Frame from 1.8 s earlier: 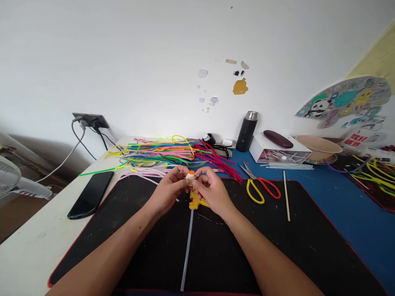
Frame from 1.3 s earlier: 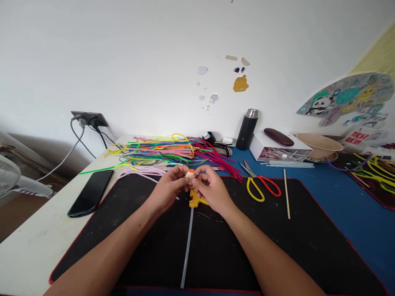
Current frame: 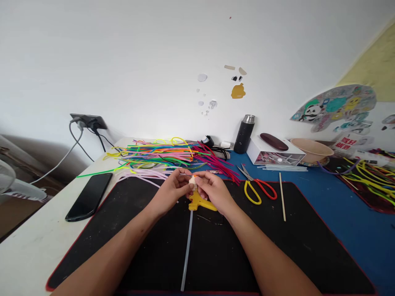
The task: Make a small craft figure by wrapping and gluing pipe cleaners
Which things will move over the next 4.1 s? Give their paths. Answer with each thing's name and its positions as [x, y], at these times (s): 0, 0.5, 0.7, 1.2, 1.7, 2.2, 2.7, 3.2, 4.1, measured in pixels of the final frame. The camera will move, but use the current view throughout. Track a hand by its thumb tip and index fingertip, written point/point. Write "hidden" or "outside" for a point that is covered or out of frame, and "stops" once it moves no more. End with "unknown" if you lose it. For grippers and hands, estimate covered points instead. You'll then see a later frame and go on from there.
small cream and orange pipe-cleaner figure: [193, 180] [197, 180] [197, 180] [194, 181] [192, 180] [187, 174] [185, 173] [180, 169] [180, 172]
left hand: [198, 185]/[191, 177] [201, 189]/[192, 179] [202, 189]/[193, 180] [200, 187]/[194, 182] [199, 185]/[192, 181] [192, 177]/[185, 174] [189, 174]/[183, 174] [184, 169]/[183, 167] [182, 170]/[185, 167]
right hand: [194, 177]/[193, 178] [200, 172]/[201, 178] [200, 172]/[202, 180] [199, 174]/[201, 180] [193, 178]/[195, 180] [209, 164]/[212, 171] [215, 157]/[219, 167] [211, 165]/[212, 166] [224, 166]/[227, 173]

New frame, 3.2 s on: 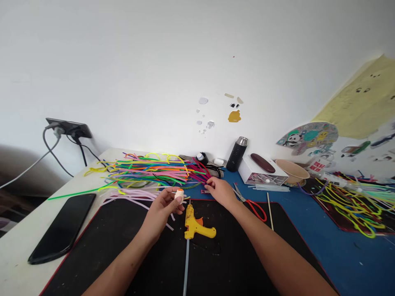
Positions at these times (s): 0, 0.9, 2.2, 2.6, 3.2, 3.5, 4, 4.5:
small cream and orange pipe-cleaner figure: [179, 195] [179, 198] [160, 201] [159, 201] [149, 196] [150, 197] [146, 197] [169, 211]
magenta pipe cleaner: hidden [208, 180] [185, 204] [193, 200] [183, 200] [183, 199] [176, 220] [190, 210]
yellow hot glue gun with glue stick: [195, 227] [195, 227] [195, 227] [195, 227] [195, 225] [200, 216] [202, 209] [204, 215]
left hand: [184, 196]/[181, 191] [182, 197]/[182, 191] [168, 188]/[170, 190] [165, 187]/[166, 188] [154, 181]/[155, 180] [155, 181]/[156, 181] [149, 179]/[150, 182] [180, 197]/[181, 201]
right hand: [207, 185]/[207, 185] [221, 189]/[223, 195] [206, 216]/[204, 224] [222, 208]/[214, 212] [206, 236]/[205, 227] [211, 222]/[209, 214] [215, 209]/[214, 205] [188, 212]/[183, 206]

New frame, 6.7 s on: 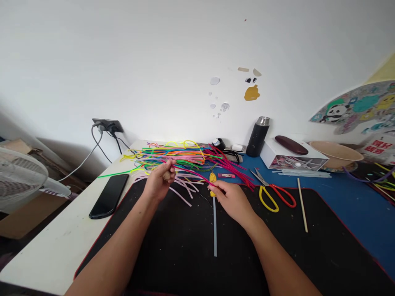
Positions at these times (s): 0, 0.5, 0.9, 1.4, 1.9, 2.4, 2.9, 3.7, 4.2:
small cream and orange pipe-cleaner figure: [167, 175] [182, 171] [195, 178] [201, 181] [202, 181] [156, 156] [186, 181] stops
magenta pipe cleaner: [194, 174] [204, 159] [191, 172] [181, 184] [182, 184] [179, 181] [191, 202] stops
left hand: [171, 160]/[173, 162] [186, 174]/[186, 163] [197, 182]/[199, 174] [200, 187]/[203, 179] [201, 185]/[201, 178] [159, 158]/[155, 156] [200, 179]/[194, 185] [198, 184]/[195, 187] [195, 179]/[191, 187]
right hand: [211, 186]/[210, 192] [218, 176]/[214, 180] [206, 187]/[206, 179] [202, 196]/[201, 176] [204, 191]/[203, 176] [201, 195]/[197, 194] [211, 181]/[203, 180] [204, 186]/[196, 183] [211, 180]/[203, 181]

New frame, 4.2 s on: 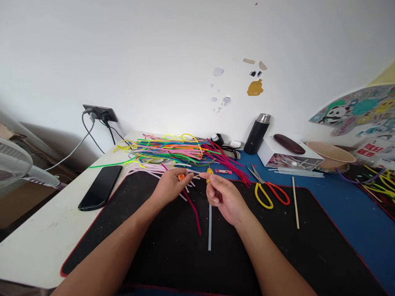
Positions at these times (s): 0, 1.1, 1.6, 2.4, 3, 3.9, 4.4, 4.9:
small cream and orange pipe-cleaner figure: [181, 177] [183, 179] [182, 177] [181, 177] [181, 178] [182, 178] [190, 183] [184, 177]
left hand: [193, 174]/[188, 182] [194, 176]/[193, 180] [191, 176]/[190, 180] [198, 178]/[192, 187] [198, 177]/[192, 188] [199, 176]/[196, 186] [205, 184]/[200, 190] [199, 176]/[196, 181]
right hand: [210, 176]/[201, 176] [202, 181]/[195, 174] [202, 181]/[192, 181] [200, 182]/[193, 181] [202, 180]/[193, 180] [204, 180]/[195, 179] [205, 179]/[196, 181] [209, 176]/[201, 179]

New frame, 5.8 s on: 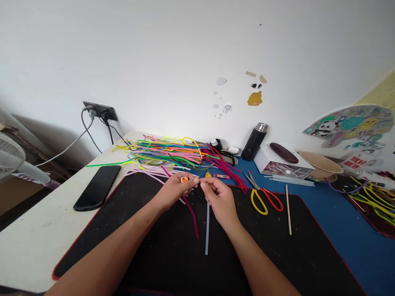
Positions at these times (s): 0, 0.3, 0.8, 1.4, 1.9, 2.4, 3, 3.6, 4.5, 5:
small cream and orange pipe-cleaner figure: [184, 180] [184, 179] [183, 178] [185, 176] [186, 175] [194, 181] [199, 184] [197, 185] stops
left hand: [202, 180]/[193, 187] [202, 182]/[192, 188] [198, 181]/[190, 184] [185, 161]/[193, 167] [195, 179]/[195, 169] [204, 187]/[196, 175] [204, 186]/[201, 181] [205, 186]/[198, 182] [205, 187]/[197, 182] [200, 188]/[197, 186]
right hand: [202, 182]/[199, 184] [200, 183]/[198, 186] [196, 180]/[197, 184] [201, 183]/[209, 195] [201, 184]/[199, 178] [202, 180]/[200, 176] [202, 180]/[201, 180] [201, 181]/[201, 182] [200, 182]/[200, 183] [200, 179]/[198, 180]

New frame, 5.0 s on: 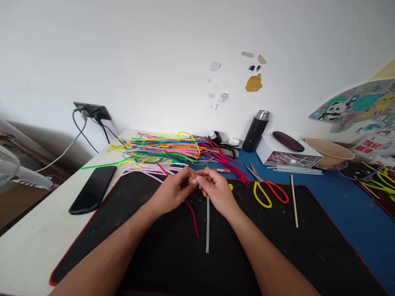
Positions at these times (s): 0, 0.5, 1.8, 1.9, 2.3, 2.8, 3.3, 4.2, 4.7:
left hand: [197, 184]/[195, 182] [201, 184]/[195, 177] [199, 177]/[192, 176] [199, 177]/[192, 177] [199, 177]/[192, 177] [196, 177]/[193, 177] [195, 175]/[194, 176] [202, 183]/[195, 169] [200, 180]/[193, 173]

